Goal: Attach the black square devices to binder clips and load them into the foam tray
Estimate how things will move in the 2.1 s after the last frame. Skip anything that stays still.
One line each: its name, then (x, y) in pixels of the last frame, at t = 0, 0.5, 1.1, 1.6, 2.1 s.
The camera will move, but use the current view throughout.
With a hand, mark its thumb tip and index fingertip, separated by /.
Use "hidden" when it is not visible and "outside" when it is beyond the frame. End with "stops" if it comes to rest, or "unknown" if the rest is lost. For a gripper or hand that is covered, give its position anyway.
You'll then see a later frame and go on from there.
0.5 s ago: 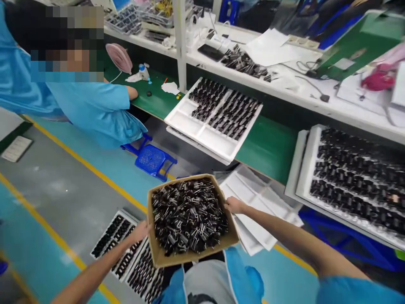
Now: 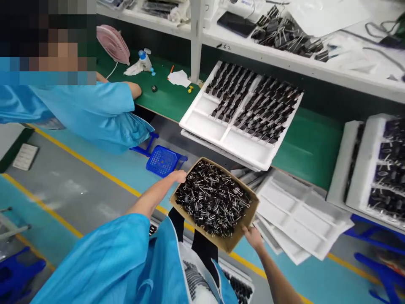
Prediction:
cardboard box of binder clips: (214, 203) (210, 198) (213, 192) (208, 192) (206, 198)
left hand: (187, 182)/(186, 178) (183, 179)/(181, 176) (186, 172)/(182, 173) (184, 172)/(178, 172) (192, 166)/(186, 166)
right hand: (242, 223)/(246, 235) (241, 219)/(239, 228) (245, 218)/(241, 221) (237, 215)/(239, 217) (225, 233)/(220, 239)

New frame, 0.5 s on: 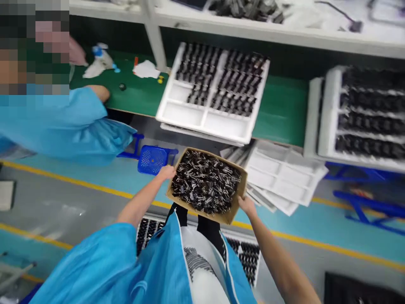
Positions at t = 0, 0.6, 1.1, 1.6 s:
left hand: (177, 173)/(174, 171) (178, 166)/(175, 167) (176, 166)/(171, 168) (183, 158)/(177, 160)
right hand: (238, 195)/(238, 203) (241, 193)/(239, 196) (234, 192)/(236, 193) (227, 211)/(224, 218)

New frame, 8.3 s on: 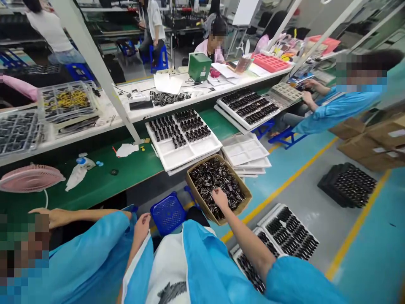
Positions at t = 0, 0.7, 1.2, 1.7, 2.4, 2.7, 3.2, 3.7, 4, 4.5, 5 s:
black square device: (114, 172) (114, 172) (122, 176) (141, 176) (152, 187) (155, 185) (160, 188) (166, 186) (161, 186) (163, 189) (166, 191)
black binder clip: hidden hidden (183, 176) (164, 183) (157, 188) (157, 188) (158, 194) (163, 190) (159, 191) (161, 192) (162, 194)
black binder clip: hidden hidden hidden hidden hidden hidden hidden (197, 180) (171, 188) stops
left hand: (151, 214)/(152, 215) (146, 180)/(142, 175) (120, 175)/(116, 175) (138, 177)/(134, 176) (154, 186)/(152, 187) (155, 186)/(151, 187) (159, 189)/(157, 189) (168, 188)/(166, 187) (164, 187)/(164, 186) (166, 190)/(167, 188) (168, 192)/(169, 190)
right hand: (214, 192)/(214, 193) (205, 177)/(208, 178) (183, 176)/(183, 180) (166, 182)/(164, 185) (161, 187)/(158, 188) (161, 187)/(159, 189) (202, 172)/(205, 176) (197, 178)/(198, 182) (173, 186)/(173, 188) (173, 184)/(172, 188) (172, 187)/(171, 191)

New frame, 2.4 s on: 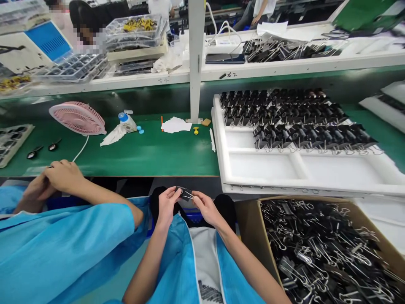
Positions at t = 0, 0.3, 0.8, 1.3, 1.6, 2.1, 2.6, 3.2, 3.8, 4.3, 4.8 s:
black square device: (179, 192) (184, 191) (190, 196) (203, 201) (197, 200) (199, 209) (201, 213) (209, 211) (252, 127) (252, 124) (251, 135)
black binder clip: (186, 194) (185, 195) (181, 202) (193, 203) (188, 202) (191, 209) (192, 211) (199, 205) (250, 125) (250, 120) (251, 129)
black binder clip: hidden hidden hidden (285, 234) (213, 211) (213, 211) (210, 215) (222, 218) (255, 131) (253, 128) (252, 140)
left hand: (183, 189)/(180, 187) (184, 189)/(179, 186) (189, 195)/(186, 192) (205, 203)/(202, 198) (199, 201)/(198, 197) (202, 210)/(204, 204) (203, 214)/(206, 208) (191, 185)/(198, 177) (175, 142)/(171, 140) (176, 143)/(174, 138) (176, 144)/(171, 139)
right hand: (194, 196)/(189, 194) (193, 197)/(189, 196) (287, 212)/(290, 223) (293, 231)/(289, 242) (219, 212)/(215, 212) (219, 206)/(212, 210) (215, 211)/(208, 214) (215, 210)/(214, 210) (253, 135)/(255, 138) (253, 132)/(258, 135) (399, 191)/(364, 197)

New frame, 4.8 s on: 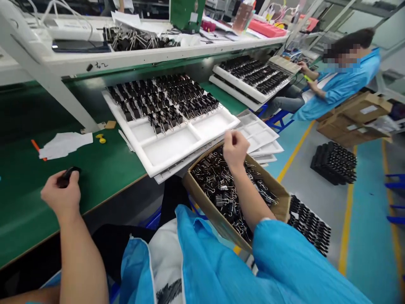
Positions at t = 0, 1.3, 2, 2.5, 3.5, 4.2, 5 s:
black square device: (70, 176) hidden (103, 224) (100, 226) (113, 229) (141, 210) (129, 211)
black binder clip: hidden (218, 162) (147, 213) (136, 217) (136, 219) (151, 213) (132, 221)
right hand: (226, 131)/(220, 141) (218, 157)/(217, 159) (143, 203)/(148, 215) (141, 217)/(143, 216) (143, 213)/(139, 215) (168, 203)/(167, 197) (213, 187)/(215, 189)

